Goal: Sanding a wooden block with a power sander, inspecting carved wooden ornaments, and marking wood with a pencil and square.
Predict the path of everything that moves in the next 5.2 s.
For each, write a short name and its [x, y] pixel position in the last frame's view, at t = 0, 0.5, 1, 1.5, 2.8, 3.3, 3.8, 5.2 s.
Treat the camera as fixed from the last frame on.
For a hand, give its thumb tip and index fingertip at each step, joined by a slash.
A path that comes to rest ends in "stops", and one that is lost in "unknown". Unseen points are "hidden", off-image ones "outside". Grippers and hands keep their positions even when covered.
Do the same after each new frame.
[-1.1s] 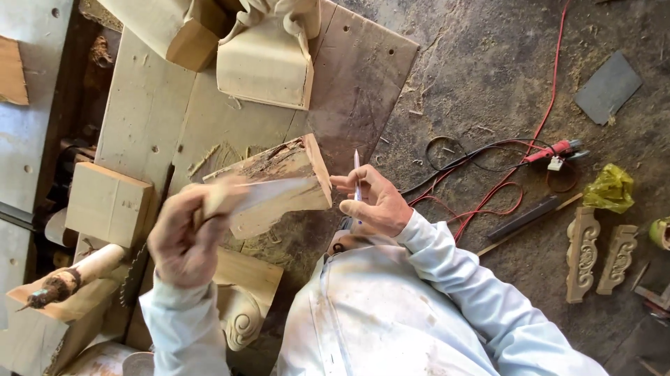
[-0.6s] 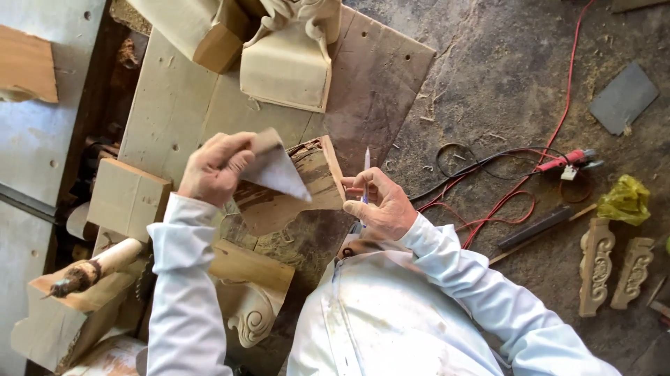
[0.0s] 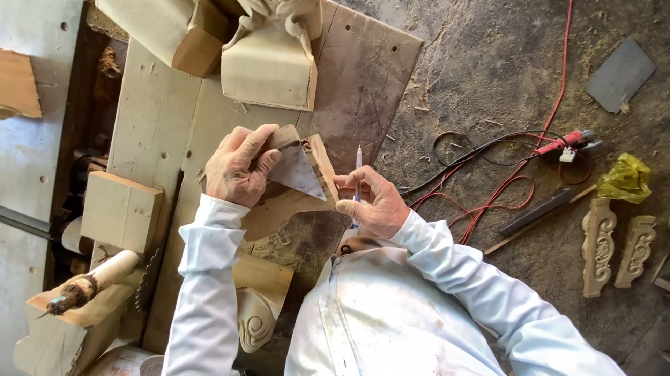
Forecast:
triangular metal square with wooden handle: [294, 164] [300, 161] [302, 160] [302, 160] hidden outside outside outside
white and blue pen: [358, 180] [359, 180] [357, 195] [388, 199] hidden hidden hidden hidden
dark-streaked shaped wooden block: [288, 195] [288, 195] [288, 195] [288, 195] [288, 195] [288, 195] [271, 204] [246, 209]
left hand: [278, 150]/[275, 128] [283, 149]/[280, 125] [285, 148]/[282, 124] [285, 148]/[282, 126] [255, 375]/[269, 365] outside outside [288, 235]/[218, 223]
right hand: [334, 206]/[344, 184] [338, 208]/[348, 182] [342, 249]/[346, 195] [365, 199]/[371, 198] [290, 359]/outside [323, 229]/[271, 154] [307, 232]/[267, 189] [260, 162]/[223, 166]

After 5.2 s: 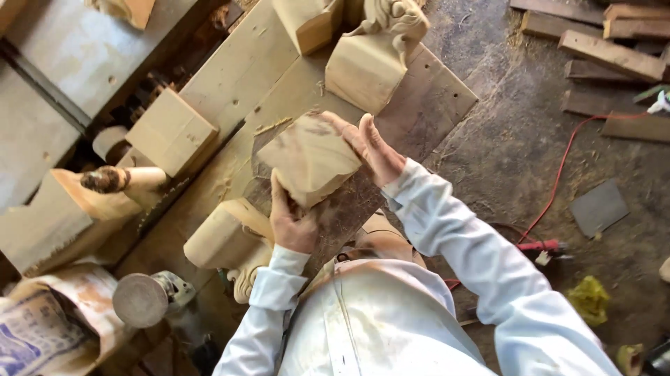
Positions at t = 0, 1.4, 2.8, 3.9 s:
dark-streaked shaped wooden block: [309, 159] [290, 148] [298, 154] [298, 154]
power disc sander: [167, 315] [167, 315] [177, 305] [483, 119]
left hand: [328, 199]/[273, 165] [240, 143]/[261, 152] [219, 333]/[184, 342] [269, 247]/[241, 247]
right hand: [363, 111]/[314, 113] [300, 163]/[319, 106] [357, 229]/[359, 202] [454, 173]/[450, 140]

